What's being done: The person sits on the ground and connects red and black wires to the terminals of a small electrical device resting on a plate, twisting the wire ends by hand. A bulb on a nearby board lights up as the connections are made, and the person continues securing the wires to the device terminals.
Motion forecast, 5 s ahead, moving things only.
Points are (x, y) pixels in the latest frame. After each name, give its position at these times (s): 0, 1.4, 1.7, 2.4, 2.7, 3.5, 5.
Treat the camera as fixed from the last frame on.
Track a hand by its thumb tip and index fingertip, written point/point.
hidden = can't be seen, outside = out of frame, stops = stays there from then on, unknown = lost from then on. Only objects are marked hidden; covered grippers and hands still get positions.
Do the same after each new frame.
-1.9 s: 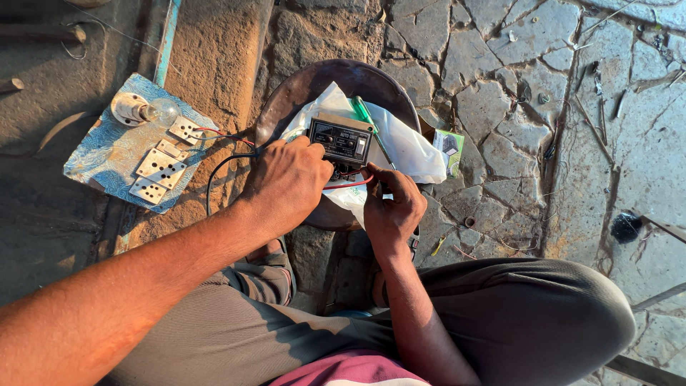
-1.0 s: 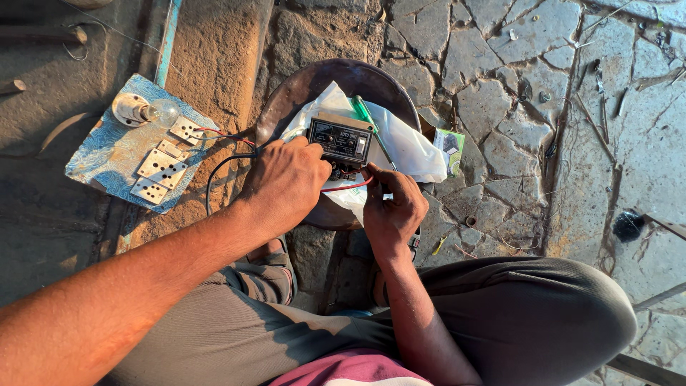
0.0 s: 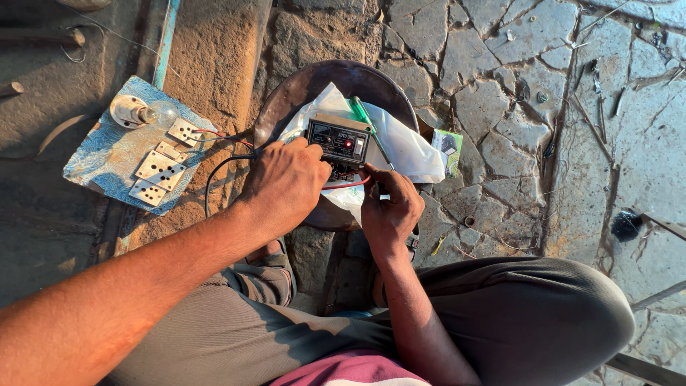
black wire: (212, 172) (214, 172) (212, 172) (212, 171) (213, 169) (209, 166) (198, 167)
left hand: (318, 175)/(312, 180) (318, 177)/(313, 180) (317, 177)/(313, 180) (315, 174)/(310, 179) (316, 173)/(308, 181) (307, 168)/(304, 175) (297, 165)/(295, 172)

